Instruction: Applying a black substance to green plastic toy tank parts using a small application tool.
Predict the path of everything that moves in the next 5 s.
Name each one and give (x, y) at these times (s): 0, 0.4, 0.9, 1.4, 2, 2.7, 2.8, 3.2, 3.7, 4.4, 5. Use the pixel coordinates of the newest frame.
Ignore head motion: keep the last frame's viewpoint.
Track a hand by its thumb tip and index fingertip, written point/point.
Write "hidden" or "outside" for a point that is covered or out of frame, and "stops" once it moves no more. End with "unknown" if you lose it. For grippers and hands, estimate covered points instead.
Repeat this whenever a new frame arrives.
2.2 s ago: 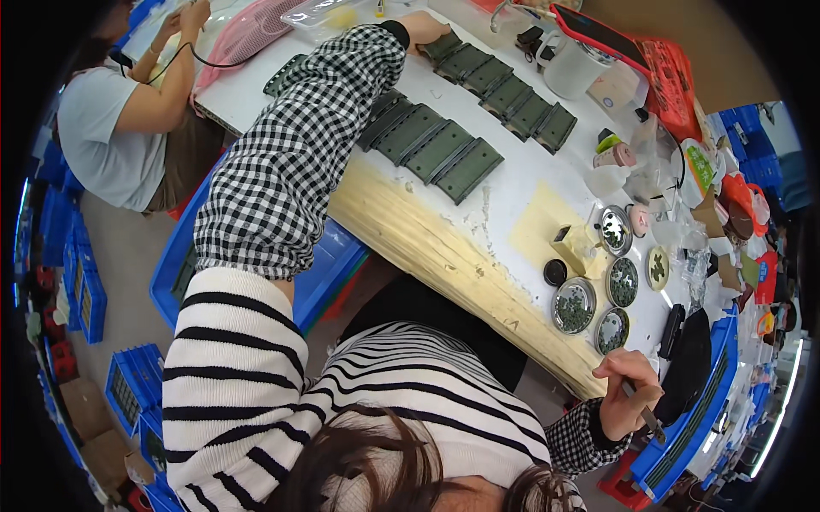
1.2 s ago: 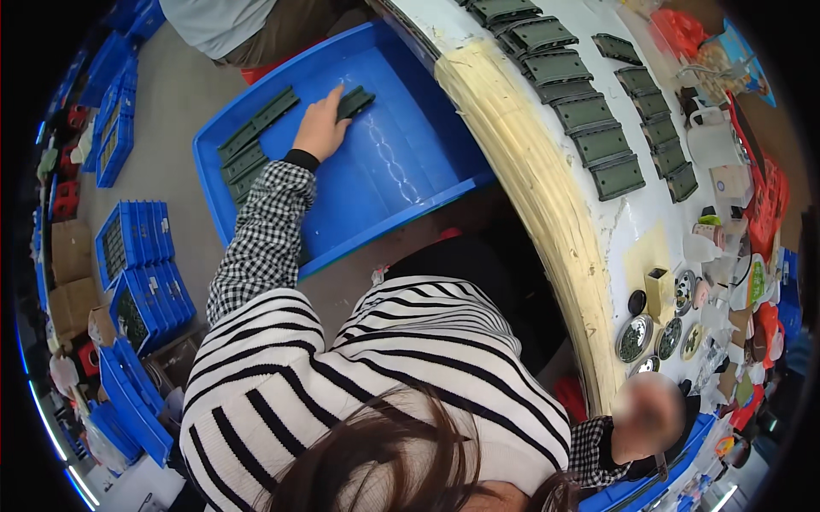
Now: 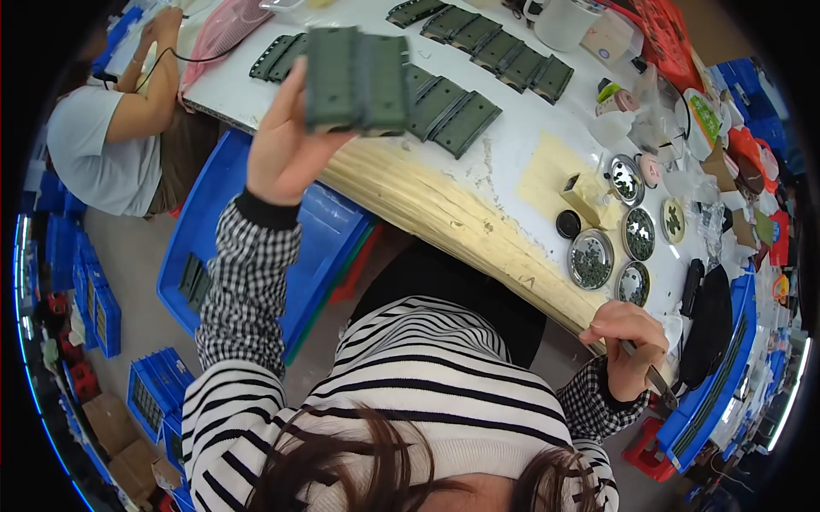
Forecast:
metal tweezers: (648, 371) (658, 385) (656, 367) (621, 294) (632, 283) (631, 279) (626, 278) (619, 284) (614, 286) (617, 263) (612, 260)
green toy tank hull: (333, 79) (518, 32) (476, 21) (513, 187) (540, 218) (557, 234) (556, 233) (559, 244) (554, 244) (523, 200) (520, 198)
green toy tank hull: (383, 84) (539, 58) (524, 62) stops
left hand: (292, 71)/(340, 54) (508, 10)/(526, 18) (484, 7)/(488, 10) (494, 182)/(501, 151) (517, 212)/(530, 201) (555, 238)/(551, 253) (552, 236)/(548, 250) (550, 212)/(553, 248) (547, 210)/(551, 248) (520, 213)/(522, 168) (511, 197)/(518, 171)
right hand: (665, 358)/(591, 324) (672, 369)/(609, 337) (698, 380)/(622, 328) (605, 266)/(612, 259) (609, 263)/(612, 258) (587, 259)/(585, 249) (585, 258)/(583, 248) (586, 264)/(579, 246) (577, 265)/(575, 246) (597, 239)/(589, 233) (591, 236)/(584, 229)

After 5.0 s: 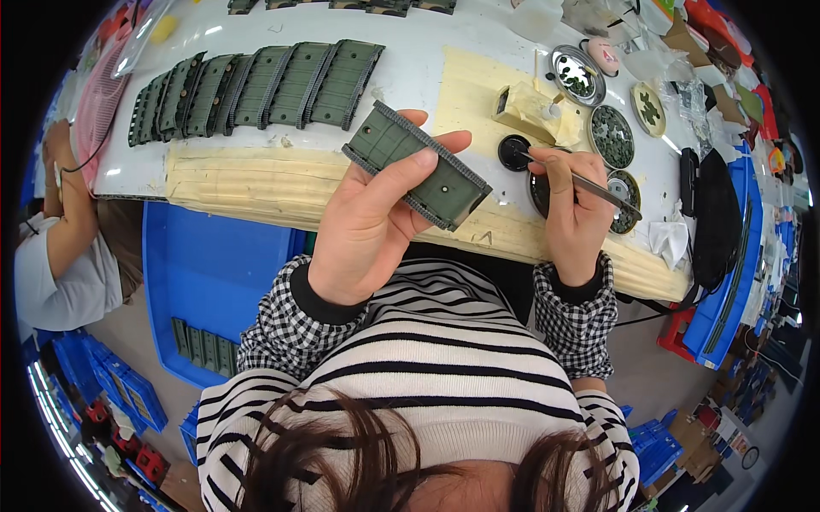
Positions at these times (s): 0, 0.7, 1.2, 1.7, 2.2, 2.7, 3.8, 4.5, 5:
metal tweezers: (584, 183) (592, 235) (586, 237) (580, 245) (570, 256) (574, 273) (568, 282) (620, 209) (608, 195)
green toy tank hull: (416, 166) (427, 164) (430, 164) (429, 167) (428, 167) (439, 171) (444, 171) (414, 162) (427, 154)
left hand: (418, 157)/(422, 116) (430, 150)/(431, 119) (431, 148)/(438, 122) (432, 151)/(438, 124) (434, 153)/(436, 127) (437, 156)/(441, 121) (444, 161)/(438, 123) (427, 153)/(419, 119) (439, 152)/(383, 85)
right hand: (548, 160)/(538, 152) (558, 216)/(527, 199) (545, 212)/(521, 193) (527, 217)/(516, 196) (517, 221)/(513, 199) (524, 245)/(526, 213) (530, 241)/(531, 212) (591, 181)/(583, 173) (587, 173)/(577, 167)

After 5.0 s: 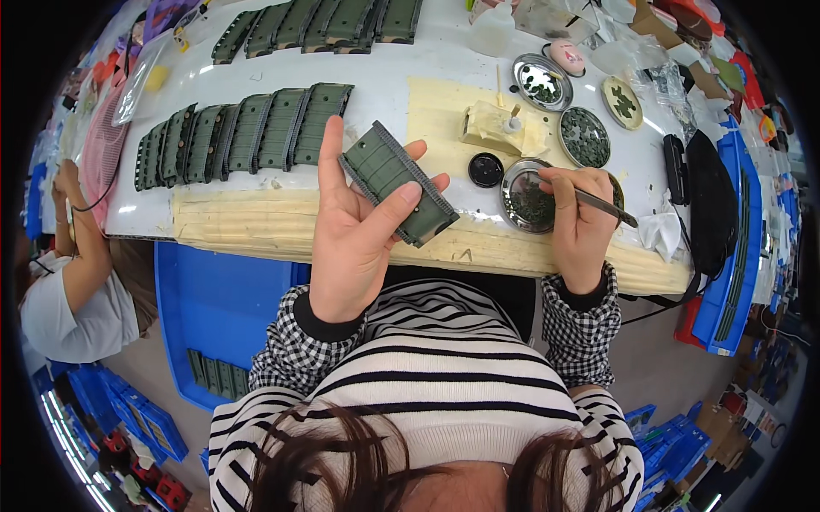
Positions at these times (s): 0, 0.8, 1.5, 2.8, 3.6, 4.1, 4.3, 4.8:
metal tweezers: (584, 197) (517, 246) (539, 224) (557, 190) (557, 243) (529, 247) (524, 246) (514, 268)
green toy tank hull: (397, 184) (447, 219) (444, 222) (404, 179) (407, 172) stops
left hand: (404, 182)/(353, 124) (429, 183)/(450, 209) (423, 187)/(440, 221) (396, 186)/(397, 125) (386, 174)/(390, 121) stops
right hand: (559, 179)/(550, 175) (468, 248)/(465, 213) (490, 224)/(472, 207) (524, 172)/(514, 167) (523, 222)/(498, 210) (485, 226)/(463, 211) (480, 227)/(459, 209) (463, 249)/(453, 222)

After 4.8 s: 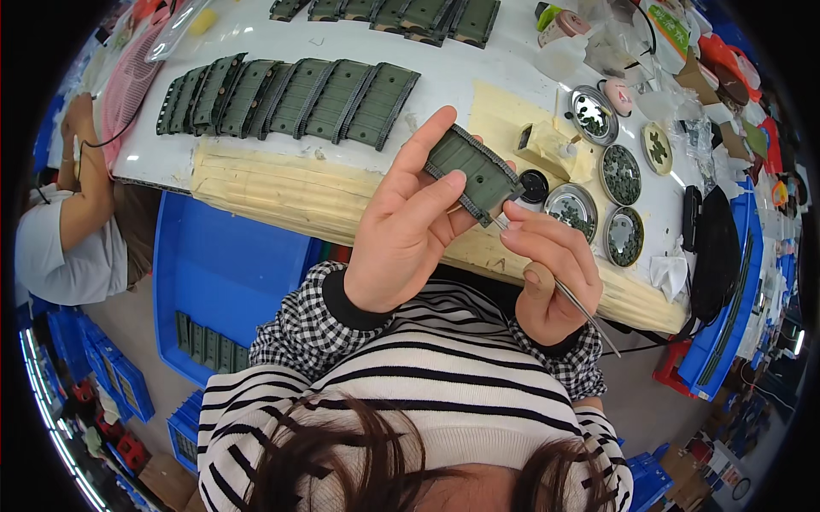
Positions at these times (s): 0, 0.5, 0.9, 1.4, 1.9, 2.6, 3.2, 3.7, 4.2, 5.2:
metal tweezers: (557, 284) (560, 288) (611, 265) (601, 298) (573, 246) (638, 283) (641, 179) (644, 175) (646, 177) (660, 194)
green toy tank hull: (471, 173) (475, 175) (465, 163) (455, 131) (529, 235) (490, 300) (467, 227) (456, 225) (454, 224) (450, 221)
left hand: (455, 174)/(456, 115) (461, 175)/(458, 114) (429, 142)/(433, 89) (407, 97)/(455, 111) (481, 178)/(504, 150) (490, 332)/(520, 278) (476, 227)/(489, 179) (467, 218)/(477, 168) unknown
right hand: (511, 258)/(509, 231) (510, 264)/(514, 233) (627, 283)/(587, 218) (583, 271)/(567, 229) (547, 239)/(552, 211) (645, 295)/(617, 226) (622, 167)/(629, 167) (632, 162)/(640, 167) (630, 167)/(634, 164) (638, 180)/(645, 181)

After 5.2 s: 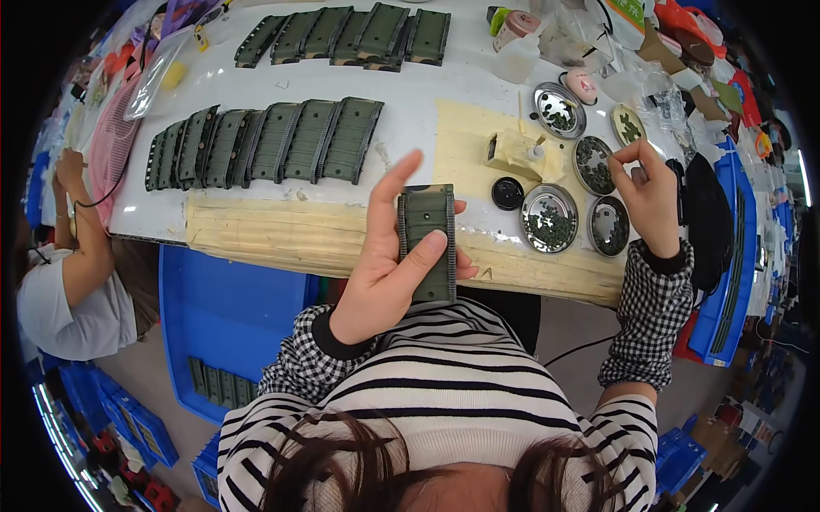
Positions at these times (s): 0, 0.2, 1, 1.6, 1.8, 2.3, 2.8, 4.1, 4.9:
metal tweezers: (635, 174) (576, 238) (547, 278) (565, 240) (562, 239) (534, 309) (528, 298) (533, 263) (633, 236)
green toy tank hull: (427, 243) (449, 241) (451, 239) (461, 246) (460, 247) (455, 246) (464, 254) (462, 241) (455, 239)
left hand: (437, 233)/(431, 171) (465, 236)/(479, 225) (467, 231)/(477, 244) (462, 249)/(415, 149) (461, 249)/(412, 151) (463, 238)/(472, 244) (464, 229)/(476, 238) (462, 256)/(431, 164) (465, 237)/(442, 158)
right hand: (611, 164)/(618, 164) (557, 222)/(554, 209) (493, 246)/(496, 227) (513, 220)/(516, 209) (514, 219)/(517, 209) (483, 258)/(490, 239) (484, 251)/(484, 230) (504, 223)/(502, 204) (614, 215)/(616, 206)

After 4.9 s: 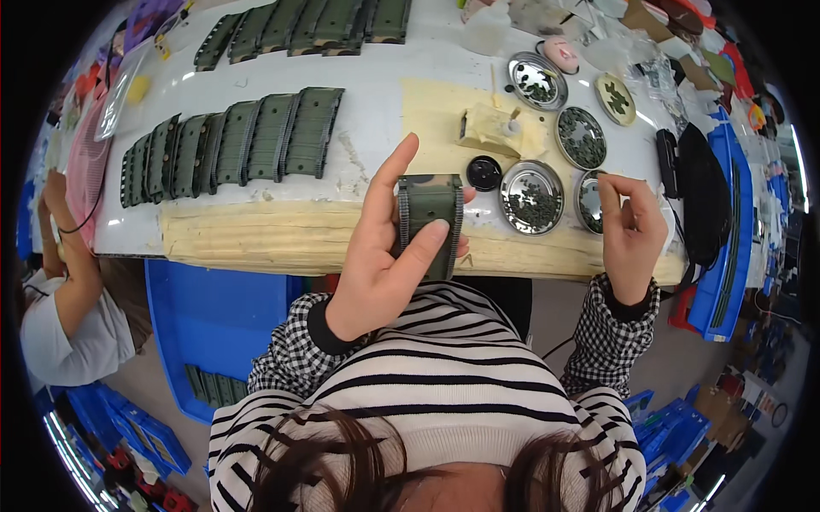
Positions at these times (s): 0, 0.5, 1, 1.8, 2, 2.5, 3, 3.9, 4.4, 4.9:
metal tweezers: (627, 215) (610, 202) (604, 204) (512, 287) (530, 267) (531, 229) (504, 259) (584, 165) (604, 211) (569, 211)
green toy tank hull: (429, 228) (425, 231) (425, 233) (433, 223) (435, 225) (438, 224) (437, 229) (428, 226) (424, 243) (426, 253)
left hand: (439, 225)/(410, 141) (437, 225)/(431, 164) (436, 229)/(427, 164) (444, 212)/(459, 218) (445, 211)/(458, 223) (440, 237)/(411, 142) (443, 244)/(432, 151) (433, 211)/(444, 165) (405, 190)/(456, 173) (410, 198)/(463, 184)
right hand: (605, 193)/(607, 183) (596, 199)/(599, 190) (603, 205)/(602, 190) (483, 235)/(472, 204) (474, 226)/(471, 202) (477, 207)/(479, 188) (468, 208)/(464, 186) (535, 142)/(538, 112) (559, 147)/(554, 134) (525, 169)/(511, 152)

